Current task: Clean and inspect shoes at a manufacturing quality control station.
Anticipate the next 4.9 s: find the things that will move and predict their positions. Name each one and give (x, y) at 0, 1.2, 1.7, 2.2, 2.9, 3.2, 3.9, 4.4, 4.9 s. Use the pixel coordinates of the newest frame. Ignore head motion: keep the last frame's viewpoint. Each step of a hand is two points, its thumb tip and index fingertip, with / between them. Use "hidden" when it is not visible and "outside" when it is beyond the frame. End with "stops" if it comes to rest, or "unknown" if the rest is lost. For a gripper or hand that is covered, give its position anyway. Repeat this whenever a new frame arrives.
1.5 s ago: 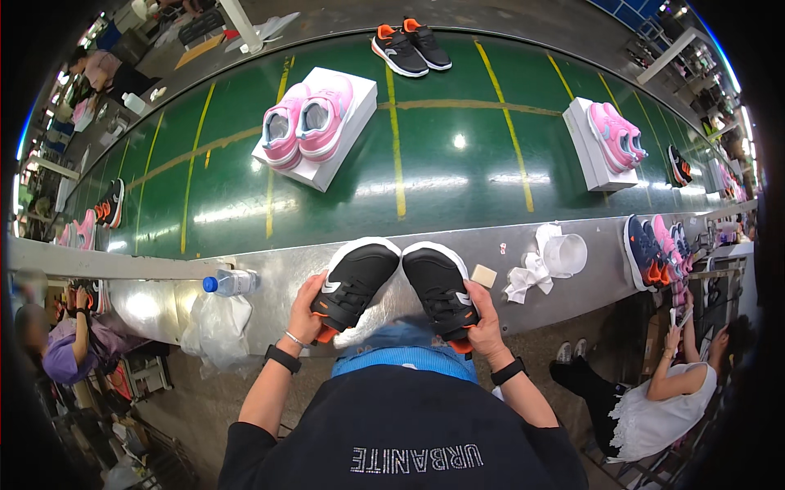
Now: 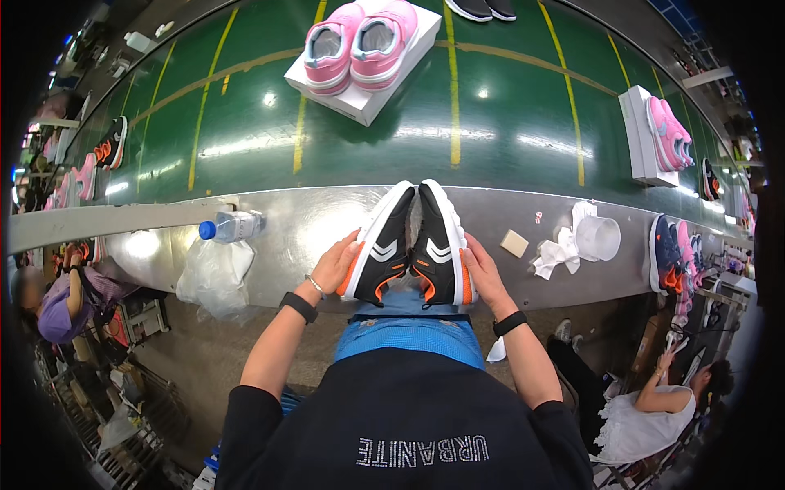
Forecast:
black and orange sneaker: (380, 245) (365, 220) (363, 206) (361, 219) (510, 118) (512, 98) (542, 96) stops
black and orange sneaker: (440, 245) (447, 225) (429, 208) (410, 221) (541, 109) (538, 96) (572, 109) stops
black and orange sneaker: hidden hidden hidden hidden hidden hidden (101, 149) (101, 149) (118, 132)
black and orange sneaker: hidden hidden hidden hidden hidden hidden (115, 139) (115, 139) (137, 126)
left hand: (353, 244)/(355, 231) (327, 214)/(356, 213) (341, 209)/(367, 202) (340, 240)/(356, 238) (358, 256)/(362, 250) (323, 297)/(326, 291) (212, 315)/(214, 307) (133, 188)/(126, 171) (142, 149)/(139, 132)
right hand: (463, 250)/(461, 231) (480, 223)/(454, 213) (457, 214)/(427, 200) (426, 266)/(428, 245) (511, 144)/(523, 132) (520, 113)/(531, 92) (90, 190)/(92, 135) (93, 193)/(108, 154) (133, 185)/(148, 162)

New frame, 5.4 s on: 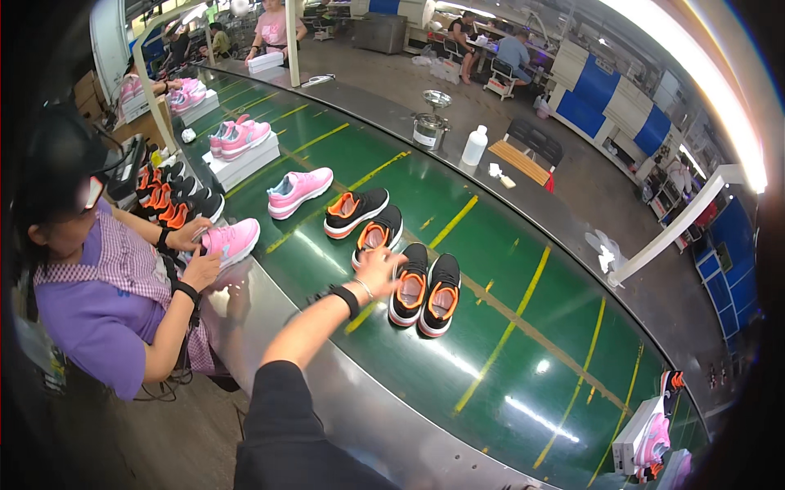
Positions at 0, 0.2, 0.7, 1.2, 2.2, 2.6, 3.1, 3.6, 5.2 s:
black and orange sneaker: (410, 284) (410, 284) (417, 286) (440, 446) hidden outside outside outside outside
black and orange sneaker: (440, 294) (440, 294) (451, 287) (458, 481) hidden outside outside outside outside
black and orange sneaker: (355, 211) (355, 211) (364, 202) (356, 284) outside (552, 479) outside outside outside
black and orange sneaker: (379, 236) (376, 238) (378, 235) (362, 312) outside (554, 489) outside outside outside
left hand: (398, 284)/(405, 259) (360, 268)/(366, 241) (342, 257)/(346, 242) (329, 317)/(347, 300) outside outside outside outside outside

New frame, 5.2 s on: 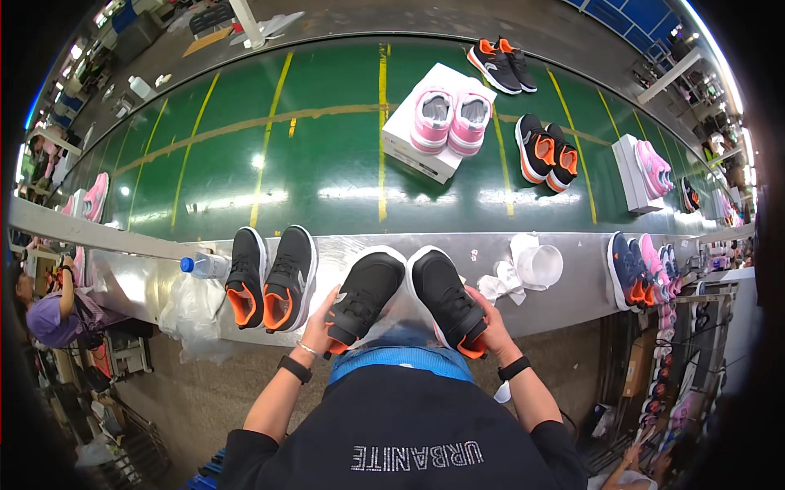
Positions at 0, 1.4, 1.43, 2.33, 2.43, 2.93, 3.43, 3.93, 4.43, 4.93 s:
black and orange sneaker: (364, 295) (341, 291) (341, 292) (331, 264) (331, 262) (326, 246) (313, 251) (324, 271) (309, 260) (309, 260)
black and orange sneaker: (448, 300) (394, 284) (394, 285) (399, 258) (398, 255) (373, 243) (360, 246) (358, 251) (353, 250) (370, 271)
left hand: (347, 325)/(340, 290) (315, 299)/(312, 290) (314, 298)/(313, 292) (299, 256)/(322, 263) (297, 252)/(321, 256) (304, 250)/(330, 242) (296, 255)/(318, 245) (304, 285)/(314, 284) (349, 287)/(349, 274) (358, 318)/(357, 302)
right hand: (461, 320)/(462, 290) (421, 287)/(425, 272) (420, 286)/(422, 272) (424, 245)/(415, 241) (425, 240)/(412, 238) (404, 233)/(379, 231) (390, 235)/(365, 230) (386, 243)/(366, 239) (387, 262)/(377, 252) (385, 328)/(391, 299)

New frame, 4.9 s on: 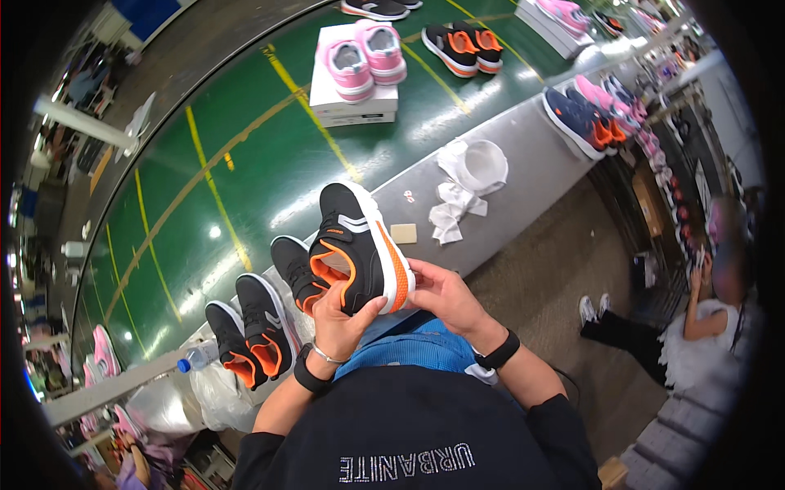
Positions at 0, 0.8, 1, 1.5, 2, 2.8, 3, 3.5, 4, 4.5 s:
black and orange sneaker: (362, 247) (407, 300) (403, 301) (474, 290) (489, 298) (448, 244) (441, 249) (413, 257) (363, 259) (363, 264)
small white cloth: (445, 222) (456, 224) (453, 224) (519, 265) (526, 281) (525, 331) (544, 293) (502, 304) (526, 220) (472, 158)
left hand: (380, 300)/(368, 286) (419, 341)/(408, 327) (417, 338)/(405, 321) (476, 340)/(466, 322) (491, 352)/(483, 337) (464, 282)/(454, 267) (459, 276)/(448, 263) (447, 284)/(434, 278) (408, 286)/(393, 289) (406, 303)/(395, 289)
right hand: (412, 293)/(399, 261) (447, 238)/(448, 227) (451, 226)/(452, 218) (495, 270)/(496, 267) (504, 273)/(507, 274) (499, 321)/(495, 315) (520, 275)/(514, 271) (474, 294)/(470, 288) (508, 211)/(505, 203) (470, 164)/(466, 164)

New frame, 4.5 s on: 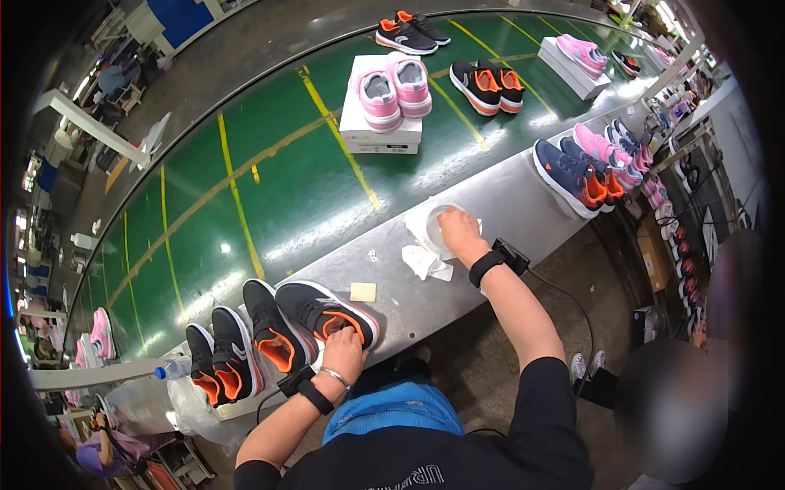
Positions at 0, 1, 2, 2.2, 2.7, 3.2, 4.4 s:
black and orange sneaker: (328, 315) (362, 329) (367, 325) (368, 326) (360, 326) (358, 330) (416, 411)
small white cloth: (444, 220) (403, 325) (387, 358) (396, 363) (388, 349) (391, 344) (439, 433)
left hand: (365, 357)/(355, 343) (394, 339)/(384, 337) (391, 338)/(384, 337) (389, 332)/(379, 334) (379, 327)/(369, 330) (379, 325)/(365, 332) (394, 461)/(413, 454)
right hand: (447, 224)/(443, 223) (406, 325)/(405, 319) (387, 364)/(389, 354) (391, 366)/(397, 358) (388, 349)/(391, 346) (392, 344)/(397, 344) (454, 426)/(456, 424)

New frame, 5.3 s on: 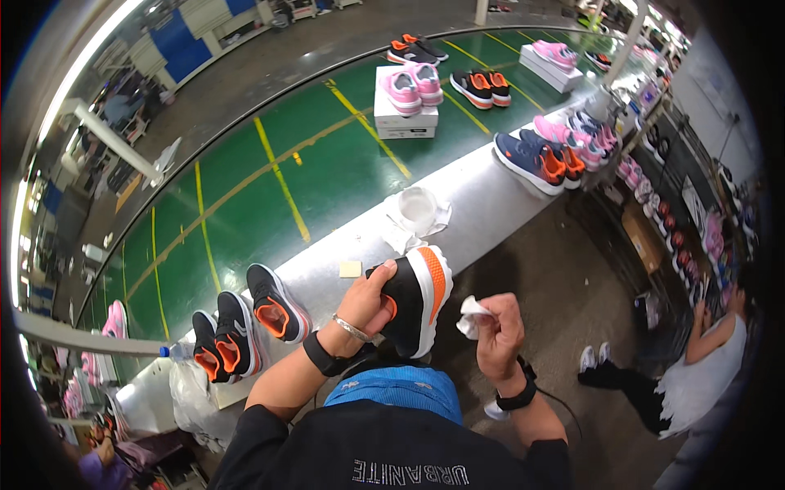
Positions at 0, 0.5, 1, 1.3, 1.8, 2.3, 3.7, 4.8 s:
black and orange sneaker: (277, 303) (277, 303) (277, 303) (273, 302) (275, 257) (303, 111) (290, 159) (290, 159)
black and orange sneaker: (413, 300) (327, 277) (300, 279) (285, 275) (294, 233) (310, 93) (311, 148) (311, 148)
black and orange sneaker: (206, 344) (206, 344) (206, 344) (206, 344) (206, 344) (206, 344) (237, 323) (224, 333)
black and orange sneaker: (237, 334) (237, 334) (237, 334) (237, 334) (237, 334) (237, 334) (271, 306) (261, 301)
small white cloth: (471, 317) (444, 292) (386, 258) (381, 267) stops
left hand: (390, 261)/(407, 267) (378, 320)/(367, 314) (326, 330)/(322, 318) (285, 336)/(268, 321) (273, 319)/(268, 306) (263, 365)/(253, 360) (256, 343)/(244, 337) (234, 354)/(235, 342)
right hand: (470, 311)/(473, 307) (442, 280)/(440, 280) (384, 263)/(381, 248) (321, 339)/(293, 317) (295, 272)/(295, 252) (314, 127)/(311, 111) (294, 324)/(297, 296) (290, 315)/(283, 307)

